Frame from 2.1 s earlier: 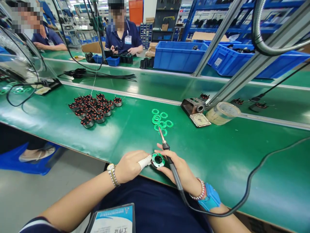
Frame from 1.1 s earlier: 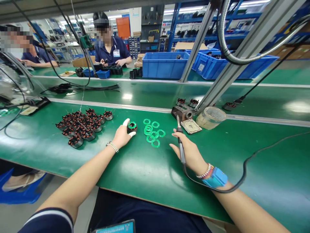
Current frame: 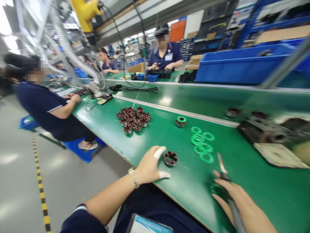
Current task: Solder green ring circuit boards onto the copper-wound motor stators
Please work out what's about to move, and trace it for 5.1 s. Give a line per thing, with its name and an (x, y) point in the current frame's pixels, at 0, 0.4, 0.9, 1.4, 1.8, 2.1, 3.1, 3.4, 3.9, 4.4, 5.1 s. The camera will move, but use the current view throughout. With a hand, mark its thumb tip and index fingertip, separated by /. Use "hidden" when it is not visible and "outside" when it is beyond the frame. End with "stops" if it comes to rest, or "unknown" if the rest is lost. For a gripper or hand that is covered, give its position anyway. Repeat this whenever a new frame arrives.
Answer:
soldering iron: (231, 201) (232, 209) (235, 215) outside outside outside outside outside outside outside (276, 227)
copper-wound motor stator: (170, 159) (175, 164) (186, 180) (186, 183) (190, 183) (195, 185) stops
green ring circuit board: (218, 191) (213, 193) (212, 194) (212, 194) (212, 194) (212, 194) (212, 194) (212, 194) (212, 194) (212, 194) (225, 197)
left hand: (170, 177)/(167, 147) (174, 170)/(174, 150) (191, 195)/(190, 171) (184, 190)/(197, 175) (182, 184)/(200, 178) (185, 187)/(202, 179) (189, 189)/(203, 178) (188, 188)/(203, 178) (187, 187)/(202, 178) (187, 188)/(203, 178) (195, 195)/(198, 175)
right hand: (215, 194)/(214, 183) (219, 200)/(213, 186) (213, 196)/(214, 187) (233, 211)/(227, 207) (255, 224)/(245, 216) (248, 221)/(240, 216) (249, 222)/(240, 216) (249, 222)/(241, 217) outside/(308, 207) outside (236, 197)/(239, 187)

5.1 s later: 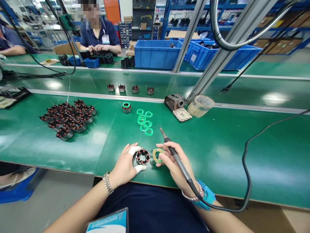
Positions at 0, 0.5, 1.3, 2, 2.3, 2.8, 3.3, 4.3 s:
soldering iron: (178, 160) (171, 158) (156, 158) (156, 160) (154, 161) (171, 168) (158, 165) (152, 164)
green ring circuit board: (158, 155) (156, 150) (144, 158) (146, 156) (144, 157) (144, 156) (143, 156) (141, 161)
left hand: (143, 165)/(143, 149) (147, 165)/(143, 150) (145, 165)/(143, 149) (143, 164)/(143, 150) (142, 164)/(144, 150) (141, 169)/(141, 145) (130, 158)/(133, 153) (141, 155)/(138, 158)
right hand: (161, 154)/(163, 145) (153, 153)/(156, 144) (141, 165)/(142, 147) (142, 162)/(143, 149) (141, 160)/(142, 150) (161, 162)/(157, 156) (146, 167)/(146, 153) (145, 155)/(139, 151)

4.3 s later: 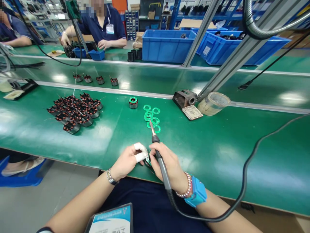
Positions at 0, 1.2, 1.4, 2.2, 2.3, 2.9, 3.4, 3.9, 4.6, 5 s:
soldering iron: (161, 163) (189, 174) (190, 171) (170, 167) (169, 165) (159, 165) (188, 174) (189, 176) (167, 165) (170, 173)
left hand: (149, 153)/(146, 156) (147, 153)/(145, 155) (148, 153)/(145, 154) (148, 158)/(146, 161) (149, 159)/(146, 161) (147, 156)/(145, 159) (146, 158)/(144, 160) (146, 157)/(144, 160) (144, 169)/(149, 169) (149, 163)/(145, 166)
right hand: (154, 154)/(148, 149) (174, 166)/(166, 164) (173, 162)/(168, 157) (157, 160)/(154, 151) (155, 158)/(151, 150) (152, 155)/(146, 149) (172, 165)/(163, 163) (173, 168)/(164, 167) (155, 164)/(150, 153) (155, 164)/(153, 156)

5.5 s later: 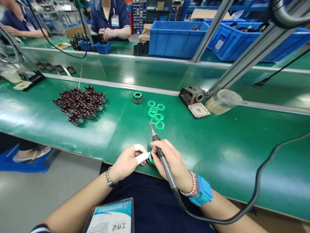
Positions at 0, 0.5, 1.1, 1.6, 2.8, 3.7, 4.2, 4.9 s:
soldering iron: (164, 162) (191, 179) (191, 183) (193, 178) (167, 165) (171, 161) (172, 162) (175, 162)
copper-wound motor stator: (152, 159) (153, 159) (153, 159) (153, 159) (154, 157) (157, 159) (157, 157) (159, 156)
green ring circuit board: (152, 157) (154, 157) (153, 157) (154, 157) (154, 155) (158, 157) (157, 156) (160, 154)
left hand: (151, 155)/(147, 157) (149, 155)/(146, 159) (149, 154)/(146, 159) (148, 154)/(146, 159) (145, 157)/(146, 160) (145, 150)/(149, 152) (147, 162)/(154, 155) (147, 155)/(152, 154)
right hand: (155, 152)/(150, 146) (174, 167)/(168, 158) (175, 171)/(165, 168) (178, 168)/(171, 159) (153, 161)/(154, 150) (158, 162)/(157, 148) (157, 161)/(157, 147) (161, 160)/(159, 147)

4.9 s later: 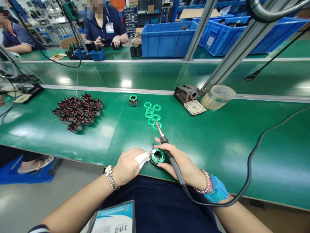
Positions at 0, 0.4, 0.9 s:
soldering iron: (173, 161) (171, 164) (197, 140)
copper-wound motor stator: (157, 157) (157, 156) (133, 119)
green ring circuit board: (158, 155) (157, 155) (133, 117)
left hand: (145, 157)/(150, 155) (149, 162)/(154, 157) (137, 123)/(136, 103)
right hand: (159, 160)/(156, 148) (158, 160)/(158, 148) (178, 136)/(184, 122)

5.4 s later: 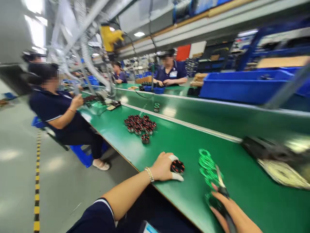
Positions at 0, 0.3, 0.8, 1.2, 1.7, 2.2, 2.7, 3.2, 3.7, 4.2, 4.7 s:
soldering iron: (226, 207) (235, 220) (222, 215) (228, 222) outside outside outside outside outside outside (265, 231)
copper-wound motor stator: (177, 168) (182, 177) (186, 187) (192, 190) (193, 186) (193, 186) (193, 185) (193, 185) (193, 185) (199, 191) (201, 197)
green ring circuit board: (213, 202) (215, 202) (215, 202) (215, 202) (215, 202) (215, 202) (215, 202) (215, 202) (215, 202) (225, 210) (229, 206)
left hand: (183, 182)/(179, 162) (188, 190)/(186, 170) (184, 201)/(188, 175) (190, 198)/(197, 182) (188, 189)/(201, 182) (188, 189)/(201, 182) (190, 189)/(201, 182) (189, 189)/(201, 182) (189, 189)/(201, 182) (201, 203)/(203, 184) (205, 211)/(203, 191)
right hand: (214, 210)/(208, 194) (214, 202)/(212, 190) (211, 197)/(205, 189) (217, 204)/(211, 196) (256, 231)/(246, 220) (248, 228)/(237, 221) (247, 227)/(235, 220) (252, 230)/(241, 222) (253, 230)/(241, 220) (237, 215)/(235, 207) (231, 207)/(238, 197)

